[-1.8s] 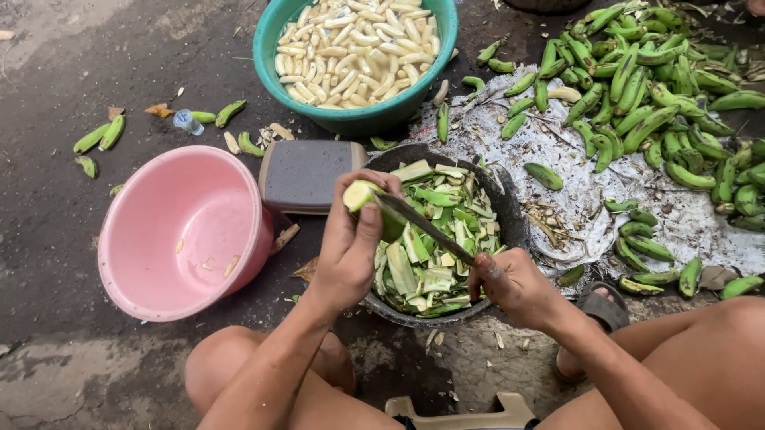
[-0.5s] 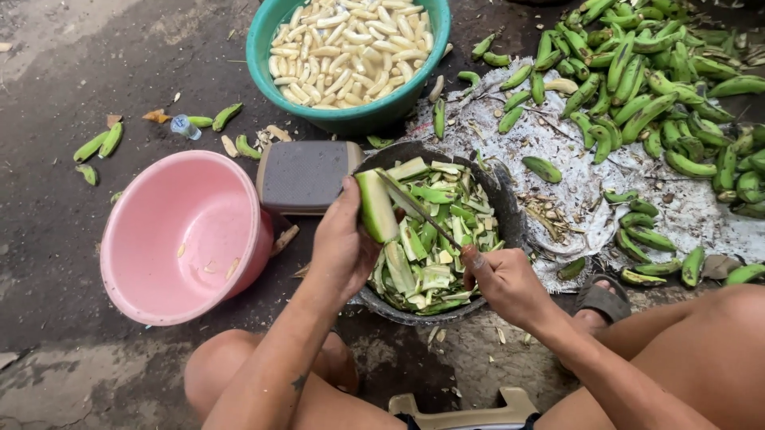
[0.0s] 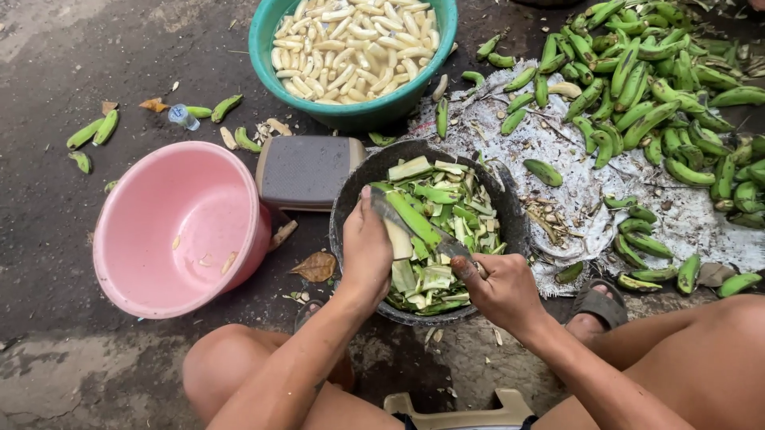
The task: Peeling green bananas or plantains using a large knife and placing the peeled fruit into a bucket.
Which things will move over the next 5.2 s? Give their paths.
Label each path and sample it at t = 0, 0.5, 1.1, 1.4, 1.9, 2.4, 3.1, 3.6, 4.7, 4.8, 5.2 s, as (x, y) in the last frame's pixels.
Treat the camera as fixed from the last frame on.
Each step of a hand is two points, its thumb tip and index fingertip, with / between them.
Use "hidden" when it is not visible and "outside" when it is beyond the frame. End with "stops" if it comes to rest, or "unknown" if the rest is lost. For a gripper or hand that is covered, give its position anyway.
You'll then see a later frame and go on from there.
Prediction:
large knife: (421, 232) (432, 226) (470, 173) (490, 153) (495, 150) (520, 151) (414, 221) (439, 187) (489, 161) (478, 189) (427, 268)
green banana: (396, 227) (383, 227) (428, 253) (444, 246) (456, 249) (392, 200) (427, 252) (436, 275) hidden hidden hidden
green banana: hidden hidden hidden hidden hidden hidden hidden hidden (434, 223) (438, 219) (436, 269)
left hand: (366, 195)/(398, 207) (356, 185)/(394, 203) (445, 241)/(428, 224) (456, 270)/(449, 213) (467, 275)/(462, 220) (392, 203)/(397, 191) (429, 252)/(421, 236) (436, 291)/(447, 245) (457, 242)/(430, 227) (466, 240)/(446, 223) (440, 297)/(442, 283)
right hand: (457, 255)/(489, 291) (473, 263)/(480, 303) (441, 270)/(444, 251) (453, 258)/(458, 248) (471, 252)/(468, 252) (489, 221)/(498, 199) (473, 255)/(478, 271) (484, 221)/(508, 271) (525, 213)/(534, 278) (524, 229)/(523, 289) (477, 284)/(504, 308)

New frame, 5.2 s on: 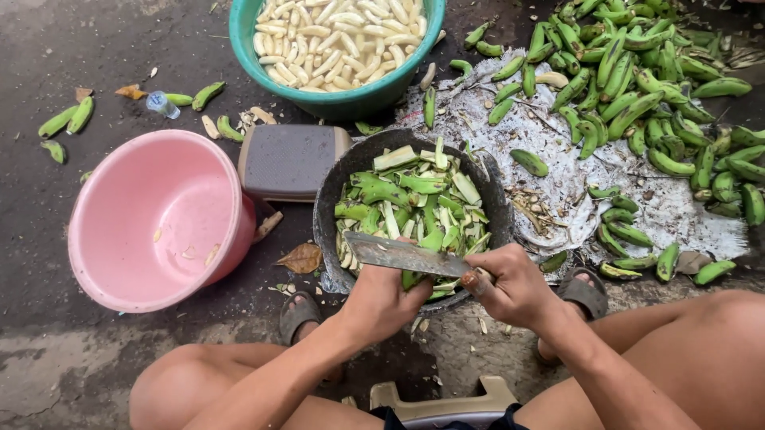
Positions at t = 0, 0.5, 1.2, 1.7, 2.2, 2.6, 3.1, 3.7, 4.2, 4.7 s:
large knife: (409, 257) (450, 237) (440, 228) (427, 254) (423, 272) (408, 256) (405, 240) (458, 196) (434, 223) (425, 243)
green banana: (418, 258) (393, 227) (417, 270) (353, 227) (350, 245) (355, 232) (358, 223) (353, 185) (365, 201) (354, 212)
left hand: (423, 286)/(424, 272) (405, 259)/(393, 222) (439, 291)/(425, 249) (374, 230)/(374, 210) (381, 248)/(357, 229) (315, 206)/(355, 216) (326, 177)/(354, 197) (256, 167)/(309, 110) (372, 194)/(366, 178) (381, 216)/(370, 196)
right hand: (459, 273)/(486, 296) (468, 244)/(450, 275) (459, 237)/(458, 275) (472, 293)/(444, 325) (465, 306)/(439, 331) (445, 277)/(446, 311) (447, 259)/(462, 298) (481, 262)/(441, 301) (477, 271)/(442, 314) (472, 282)/(454, 324)

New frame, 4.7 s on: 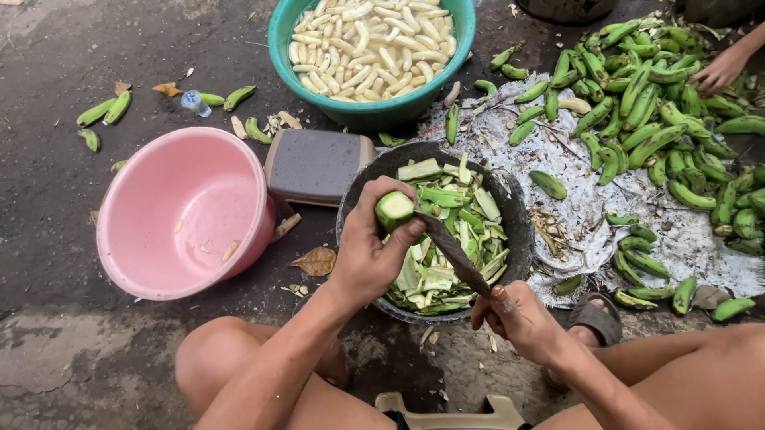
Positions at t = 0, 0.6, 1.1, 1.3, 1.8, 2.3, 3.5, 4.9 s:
large knife: (452, 251) (445, 240) (447, 227) (445, 218) (446, 233) (463, 227) (440, 231) (443, 236)
green banana: (396, 213) (396, 208) (402, 204) (400, 202) (400, 206) (400, 208) (402, 216) (421, 209)
left hand: (421, 219)/(412, 199) (416, 213)/(412, 198) (404, 194)/(417, 168) (419, 206)/(411, 153) (406, 206)/(409, 195) (367, 177)/(405, 172) (393, 199)/(420, 190) (398, 203)/(421, 167)
right hand: (498, 291)/(474, 334) (489, 275)/(473, 327) (490, 258)/(473, 314) (489, 253)/(467, 317) (494, 261)/(504, 314) (502, 278)/(467, 318) (488, 260)/(474, 302) (489, 273)/(493, 321)

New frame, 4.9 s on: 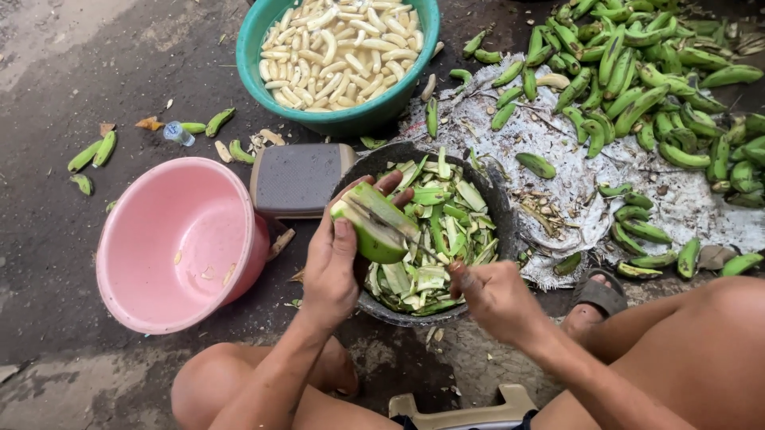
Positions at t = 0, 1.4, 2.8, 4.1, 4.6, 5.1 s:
large knife: (412, 242) (435, 214) (398, 237) (430, 158) (401, 215) (357, 299)
green banana: (374, 223) (334, 206) (360, 221) (410, 245) (379, 231) (378, 233)
left hand: (346, 222)/(372, 180) (289, 171)/(338, 170) (334, 210)/(362, 202) (392, 194)/(435, 213) (341, 190)/(375, 202) (344, 203)/(372, 199)
right hand: (459, 275)/(474, 320) (479, 254)/(461, 308) (446, 270)/(457, 308) (426, 250)/(436, 269) (439, 262)/(467, 280) (411, 311)/(443, 299)

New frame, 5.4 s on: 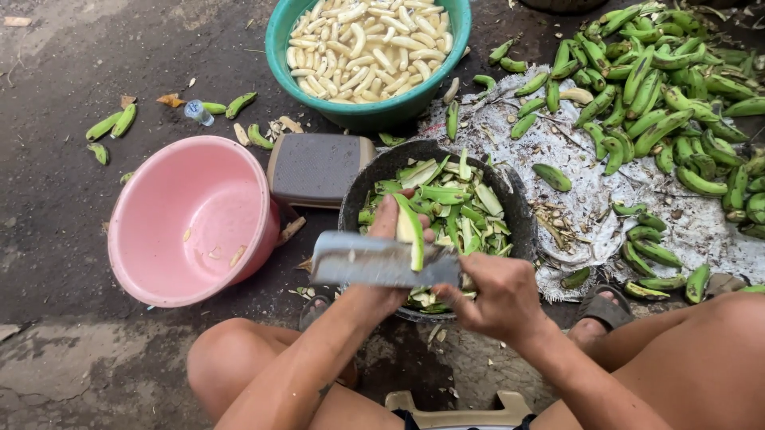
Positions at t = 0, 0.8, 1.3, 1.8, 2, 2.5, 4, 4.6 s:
large knife: (385, 262) (449, 188) (492, 156) (486, 164) (480, 178) (412, 268) (460, 212) (446, 280)
green banana: (410, 232) (405, 256) (346, 23) hidden hidden hidden hidden hidden
green banana: hidden hidden hidden hidden (419, 204) (430, 267) (406, 237) (366, 241)
left hand: (387, 197)/(414, 193) (396, 218)/(431, 237) (386, 158)/(384, 164) (406, 207)/(412, 194) (428, 235)/(419, 201) (441, 286)/(438, 276) (416, 256)/(421, 231) (394, 253)/(375, 222)
right hand: (438, 289)/(464, 293) (487, 216)/(468, 267) (524, 203)/(490, 243) (516, 214)/(489, 245) (521, 226)/(498, 276) (457, 290)/(490, 305) (500, 253)/(465, 295) (478, 315)/(450, 344)

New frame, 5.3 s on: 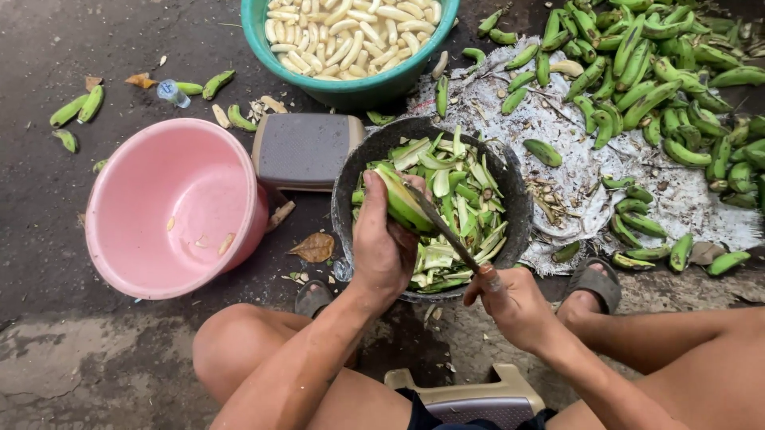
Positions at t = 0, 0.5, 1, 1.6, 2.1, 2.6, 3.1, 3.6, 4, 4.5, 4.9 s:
large knife: (442, 227) (496, 170) (406, 149) (444, 148) (477, 182) (441, 235) (440, 228) (437, 217) (442, 210) (457, 212) (439, 232)
green banana: (403, 201) (432, 214) (439, 214) (446, 215) (400, 188) (372, 194) (375, 208) (382, 203) (381, 211) (392, 201) (378, 198)
left hand: (363, 176)/(405, 184) (445, 192)/(432, 184) (457, 214)/(437, 185) (400, 179)/(432, 197) (404, 191)/(393, 169) (397, 203)/(379, 176) (398, 214)/(385, 192) (388, 203)/(388, 175) (399, 216)/(385, 164) (371, 168)/(391, 159) (405, 203)/(398, 179)
right hand: (488, 262)/(472, 319) (472, 270)/(470, 251) (443, 220)/(453, 226) (466, 216)/(464, 221) (500, 262)/(474, 292) (489, 275)/(444, 295) (485, 257)/(471, 293) (494, 244)/(476, 288) (486, 237)/(464, 290) (502, 253)/(466, 300) (484, 272)/(455, 310)

